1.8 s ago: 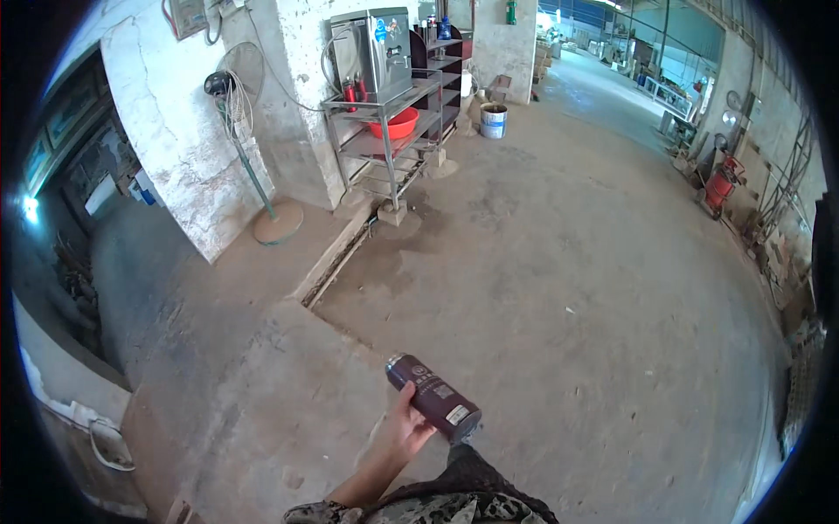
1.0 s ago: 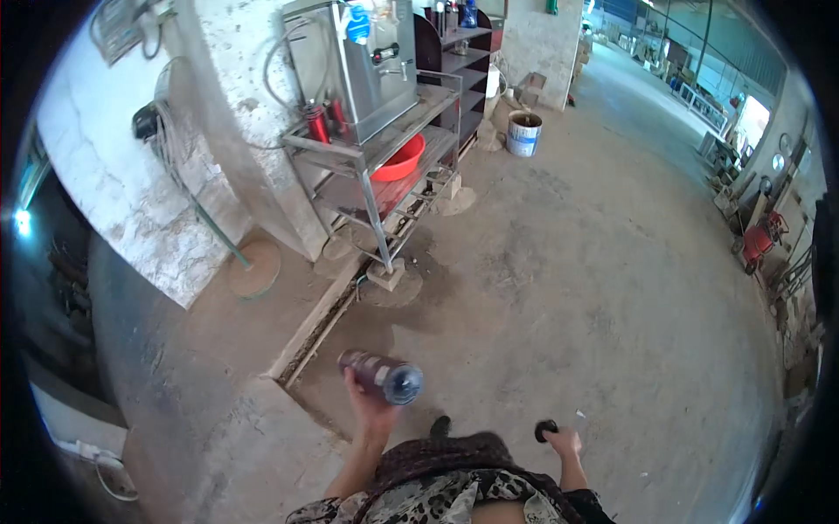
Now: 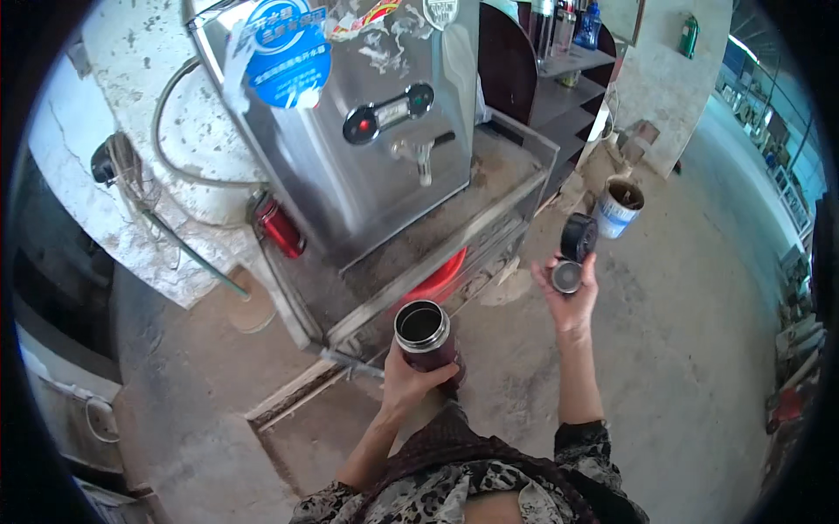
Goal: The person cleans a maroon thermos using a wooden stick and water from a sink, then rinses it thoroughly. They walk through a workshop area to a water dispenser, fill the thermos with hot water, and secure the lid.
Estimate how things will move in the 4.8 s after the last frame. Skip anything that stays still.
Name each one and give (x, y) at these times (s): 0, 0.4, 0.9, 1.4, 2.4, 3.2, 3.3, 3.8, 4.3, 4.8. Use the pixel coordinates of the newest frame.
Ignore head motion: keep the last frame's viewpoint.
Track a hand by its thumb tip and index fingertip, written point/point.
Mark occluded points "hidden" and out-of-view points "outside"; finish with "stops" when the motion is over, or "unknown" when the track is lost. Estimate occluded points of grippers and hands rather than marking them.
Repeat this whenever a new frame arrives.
maroon thermos: (430, 345) (433, 245) (430, 223) stops
black thermos lid: (578, 236) (513, 115) (466, 111) (485, 148) (512, 149) (520, 171) (518, 168) (505, 147) stops
metal tea strainer: (566, 276) (508, 152) (476, 143) (489, 183) (510, 182) (518, 203) (516, 200) (503, 181) stops
black tap handle: (443, 138) (443, 138) (443, 137) (446, 157) (445, 149) stops
left hand: (452, 369)/(426, 330) (460, 260)/(424, 241) (457, 233)/(413, 223) unknown
right hand: (594, 257)/(570, 248) (538, 129)/(510, 121) (492, 115)/(462, 119) (513, 151)/(477, 148) (536, 156)/(506, 153) (543, 174)/(510, 178) (543, 170)/(506, 174) (534, 148)/(491, 157) (529, 144)/(486, 151) (530, 143)/(488, 149)

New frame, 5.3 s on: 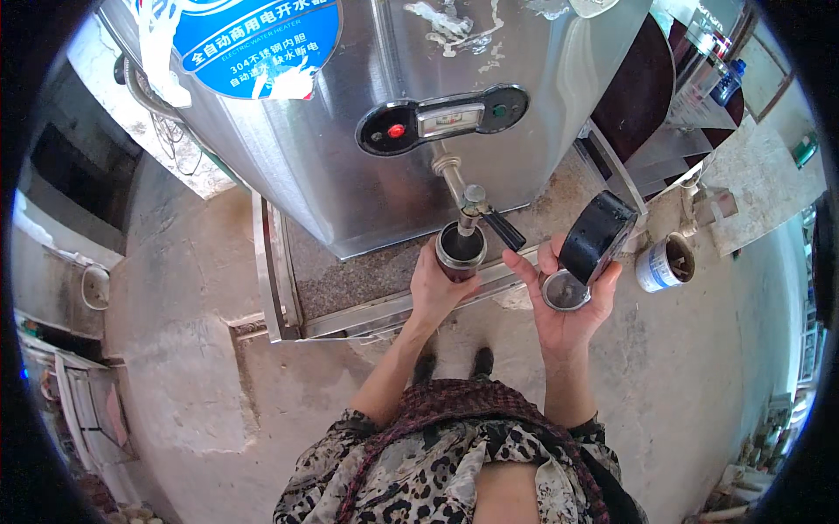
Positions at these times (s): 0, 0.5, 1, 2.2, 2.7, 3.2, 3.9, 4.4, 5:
maroon thermos: (460, 251) (460, 252) (460, 252) (459, 250) (460, 250) (460, 249) (458, 249) (460, 257) (588, 200)
black thermos lid: (598, 236) (596, 234) (595, 233) (629, 206) (599, 210) (599, 213) (558, 275) (560, 283) (638, 313)
metal tea strainer: (565, 290) (564, 289) (564, 289) (598, 265) (571, 265) (577, 264) (563, 317) (568, 322) (636, 344)
right hand: (631, 265)/(573, 238) (628, 262)/(573, 234) (628, 260)/(573, 231) (647, 240)/(611, 217) (624, 234)/(581, 205) (626, 235)/(583, 210) (576, 292)/(559, 275) (573, 298)/(566, 291) (648, 326)/(637, 320)

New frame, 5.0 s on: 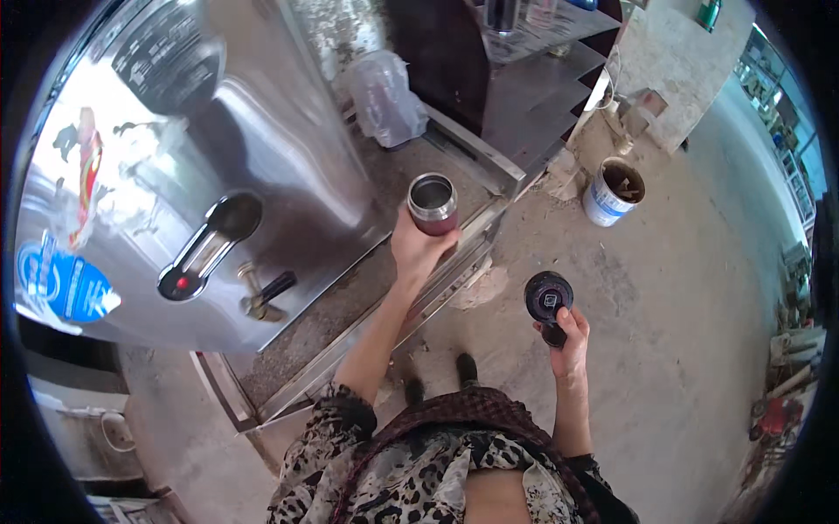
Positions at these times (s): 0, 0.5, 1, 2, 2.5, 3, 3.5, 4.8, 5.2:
maroon thermos: (433, 206) (450, 173) (455, 184) (455, 184) (455, 184) (455, 184) (455, 184) (455, 190) (451, 183)
black thermos lid: (548, 296) (581, 285) (517, 276) (458, 291) (454, 322) (442, 319) (447, 301) (453, 155) (450, 160)
metal tea strainer: (553, 334) (590, 316) (542, 298) (528, 277) (462, 153) (452, 159) (452, 155) hidden hidden
left hand: (457, 232)/(421, 200) (472, 193)/(438, 170) (492, 293)/(470, 244) (474, 304)/(441, 273) (476, 330)/(437, 309) (463, 329)/(425, 306) (470, 314)/(422, 282) (468, 226)/(426, 193) (476, 196)/(438, 171)
right hand: (564, 307)/(552, 302) (593, 294)/(584, 294) (531, 282)/(527, 286) (533, 270)/(517, 262) (465, 169)/(452, 141) (458, 173)/(442, 146) (478, 187)/(468, 171) (467, 177)/(442, 129) (467, 185)/(441, 136)

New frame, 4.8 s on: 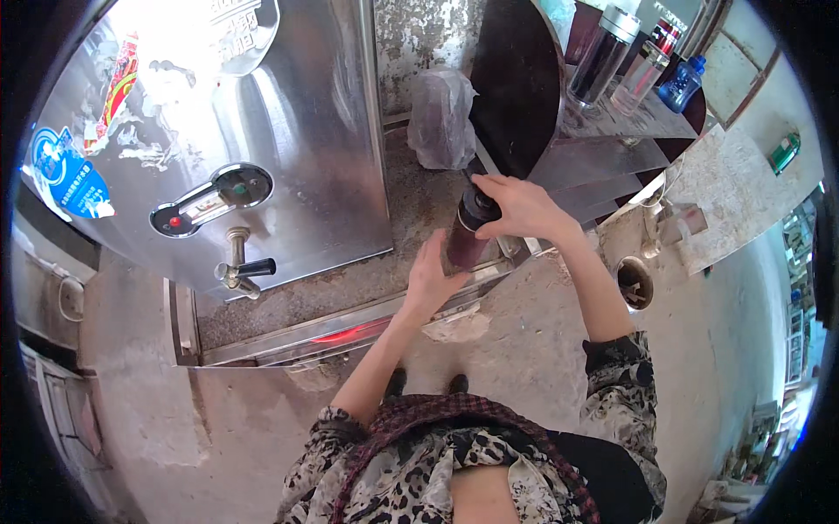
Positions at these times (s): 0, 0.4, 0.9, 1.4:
maroon thermos: (468, 237) (468, 228) (468, 226) (460, 178)
black thermos lid: (480, 204) (475, 207) (474, 206) (457, 154)
left hand: (465, 276)/(439, 228) (486, 251)/(460, 210) (480, 245)/(456, 214) (476, 197)/(451, 165)
right hand: (483, 232)/(480, 174) (480, 239)/(477, 181) (544, 317)/(552, 292) (552, 383)/(554, 371)

